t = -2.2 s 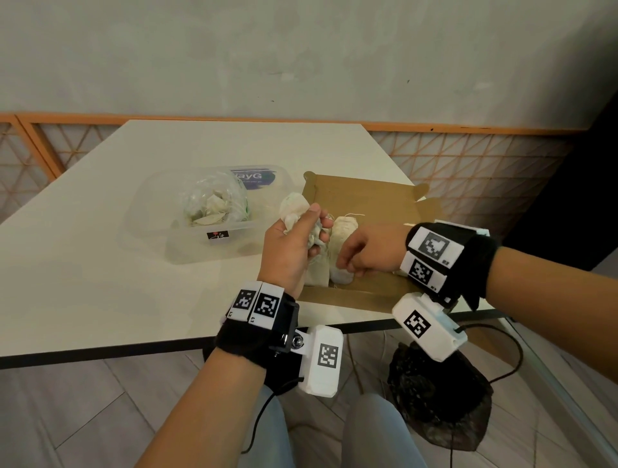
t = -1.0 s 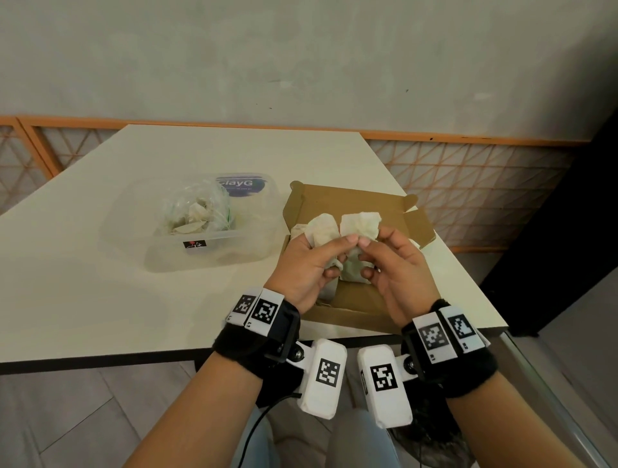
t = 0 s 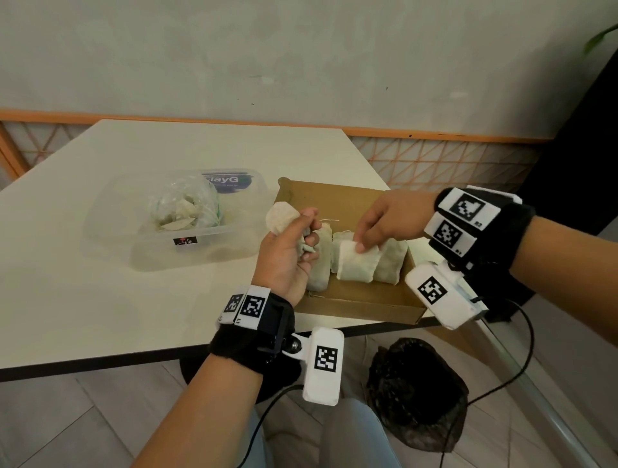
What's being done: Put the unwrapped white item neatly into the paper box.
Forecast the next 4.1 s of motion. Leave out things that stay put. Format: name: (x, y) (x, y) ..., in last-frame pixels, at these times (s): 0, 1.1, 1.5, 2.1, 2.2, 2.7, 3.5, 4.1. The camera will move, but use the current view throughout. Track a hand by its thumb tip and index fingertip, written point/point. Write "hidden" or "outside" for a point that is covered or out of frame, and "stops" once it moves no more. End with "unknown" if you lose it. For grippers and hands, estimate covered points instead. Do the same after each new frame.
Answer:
small bunch of white tea bags: (286, 222) (306, 230) (308, 226) (301, 227) (303, 229) (327, 234) hidden hidden
small cream tea bag: hidden hidden (338, 213) (344, 220) (350, 216) (330, 224) (351, 221) (352, 226)
left hand: (311, 213)/(315, 212) (304, 213)/(327, 211) (328, 230)/(330, 219) (315, 221)/(325, 222) (309, 230)/(325, 219) (342, 250)/(341, 222) (335, 223)/(338, 225) (338, 225)/(340, 228)
right hand: (352, 249)/(351, 246) (311, 236)/(315, 228) (344, 199)/(349, 204) (357, 219)/(334, 210) (360, 215)/(342, 204) (335, 227)/(335, 227) (356, 214)/(352, 215) (348, 198)/(348, 218)

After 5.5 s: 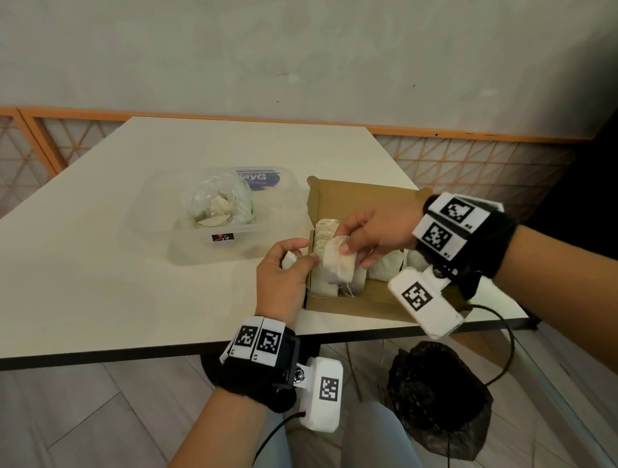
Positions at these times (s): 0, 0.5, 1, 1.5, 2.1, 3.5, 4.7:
small cream tea bag: (339, 260) (333, 277) (348, 270) (352, 281) stops
clear plastic bag of tea bags: (219, 202) (219, 202) (219, 202) (219, 202) hidden (242, 204) (259, 199)
left hand: (315, 254)/(310, 243) (318, 254)/(310, 244) (317, 254)/(311, 244) (315, 254)/(312, 244) (230, 166)/(230, 162) (244, 187)/(231, 197) (246, 186)/(231, 198)
right hand: (341, 251)/(333, 250) (334, 274)/(327, 270) (349, 264)/(342, 261) (359, 274)/(346, 275) (323, 200)/(313, 198) (261, 218)/(254, 180) (263, 166)/(262, 152)

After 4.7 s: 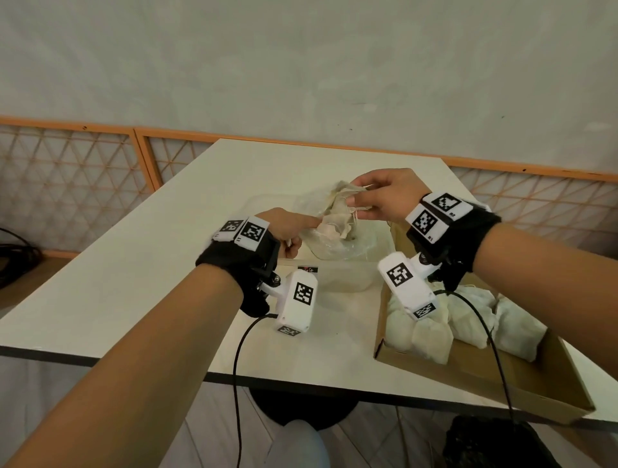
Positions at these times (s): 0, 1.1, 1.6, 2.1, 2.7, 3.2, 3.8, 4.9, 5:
large bunch of white tea bags: (339, 207) (337, 221) (333, 203) (342, 194) (462, 270) (451, 290) (455, 301) (421, 281) (419, 281)
greenish white tea bag: hidden hidden hidden hidden hidden (516, 316) (505, 303) (512, 324) (507, 334)
left hand: (325, 220)/(309, 230) (325, 217)/(320, 221) (309, 174)/(313, 189) (310, 197)/(318, 208) (476, 246)/(483, 251) (474, 292)/(475, 284) (496, 303)/(480, 292) (446, 264)/(437, 268) (443, 264)/(435, 268)
right hand: (346, 204)/(348, 190) (337, 244)/(342, 222) (341, 239)/(340, 222) (360, 194)/(360, 186) (477, 273)/(465, 269) (510, 303)/(520, 314) (552, 286)/(540, 279) (501, 314)/(499, 308) (495, 322)/(497, 318)

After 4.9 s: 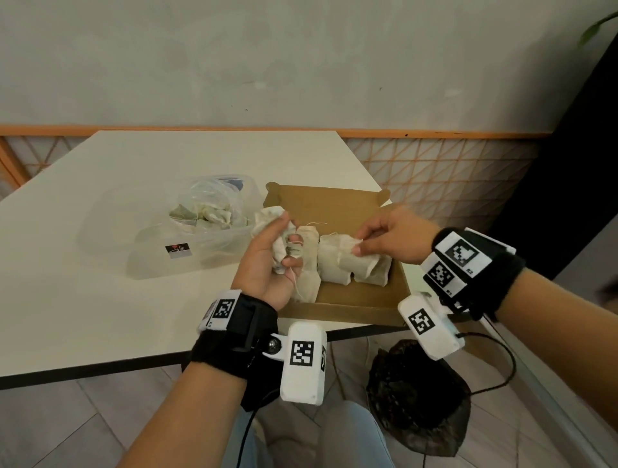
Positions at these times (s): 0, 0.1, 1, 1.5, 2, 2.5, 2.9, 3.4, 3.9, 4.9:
large bunch of white tea bags: (275, 234) (274, 235) (278, 234) (294, 238) (291, 234) (298, 235) (307, 237) (310, 241) (302, 240) (301, 237)
greenish white tea bag: (356, 257) (351, 265) (328, 263) (332, 271) stops
greenish white tea bag: hidden hidden hidden hidden (314, 235) (344, 219) (339, 222) (338, 225) (367, 245) (365, 263)
left hand: (292, 215)/(289, 220) (291, 215)/(287, 221) (294, 216)/(290, 221) (284, 215)/(306, 215) (302, 224)/(306, 221) (312, 230)/(316, 226) (320, 238)/(330, 221) (324, 243)/(335, 228) (314, 237)/(317, 227) (308, 225)/(310, 223)
right hand: (350, 250)/(351, 246) (346, 259)/(347, 254) (340, 281)/(322, 286) (295, 247)/(308, 234) (338, 232)/(341, 210) (358, 239)/(355, 227) (348, 243)/(347, 231) (347, 244)/(351, 222) (364, 236)/(368, 232) (377, 268)/(362, 269)

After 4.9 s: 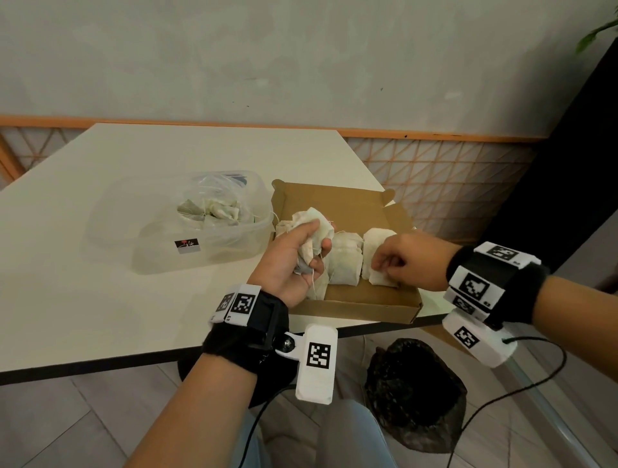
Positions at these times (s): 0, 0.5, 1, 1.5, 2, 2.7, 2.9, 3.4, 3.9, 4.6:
large bunch of white tea bags: (311, 234) (318, 246) (313, 234) (302, 238) (290, 236) (280, 236) (282, 237) (287, 238) (314, 239) (318, 254)
greenish white tea bag: (380, 261) (386, 272) stops
greenish white tea bag: hidden (328, 239) (340, 251) (332, 273) (358, 251) (345, 277) (344, 268) (343, 272) stops
greenish white tea bag: hidden hidden hidden hidden hidden hidden hidden hidden (322, 217) (347, 225)
left hand: (319, 222)/(320, 221) (320, 214)/(339, 220) (329, 232)/(333, 226) (304, 212)/(314, 222) (287, 208)/(303, 216) (276, 211)/(290, 213) (278, 211)/(293, 212) (282, 210)/(301, 211) (332, 214)/(338, 216) (342, 228)/(336, 233)
right hand: (385, 266)/(369, 267) (330, 223)/(333, 218) (329, 221)/(335, 215) (338, 260)/(331, 243) (354, 244)/(363, 242) (350, 271)/(348, 266) (346, 260)/(346, 253) (350, 274)/(340, 268) (320, 215)/(325, 215) (333, 228)/(329, 209)

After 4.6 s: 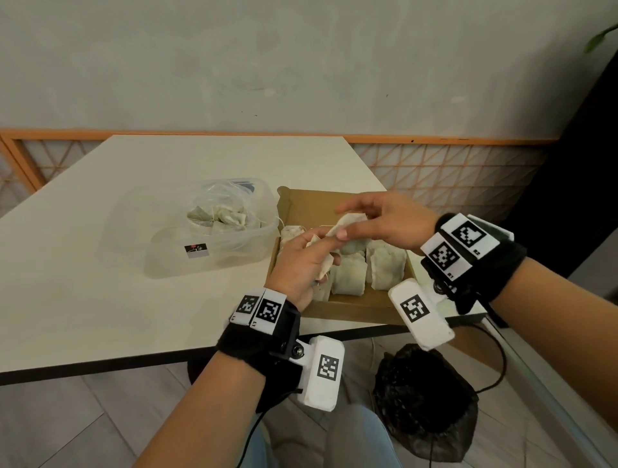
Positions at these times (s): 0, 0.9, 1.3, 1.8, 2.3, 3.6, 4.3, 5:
large bunch of white tea bags: (322, 258) (323, 259) (322, 262) (303, 251) (337, 232) (336, 235) (315, 223) (271, 221)
greenish white tea bag: (349, 230) (391, 285) (387, 276) (380, 282) stops
small cream tea bag with dark filling: hidden hidden hidden hidden hidden (348, 250) (348, 246) (321, 258)
left hand: (344, 232)/(339, 237) (339, 232)/(340, 233) (337, 232)/(339, 234) (303, 223)/(316, 229) (328, 236)/(334, 221) (340, 236)/(336, 236) (320, 221)/(316, 224) (273, 223)/(275, 220)
right hand: (335, 232)/(332, 214) (381, 270)/(381, 268) (386, 251)/(388, 247) (361, 246)/(357, 244) (337, 242)/(337, 235) (350, 238)/(350, 232) (339, 244)/(341, 220) (318, 246)/(315, 244)

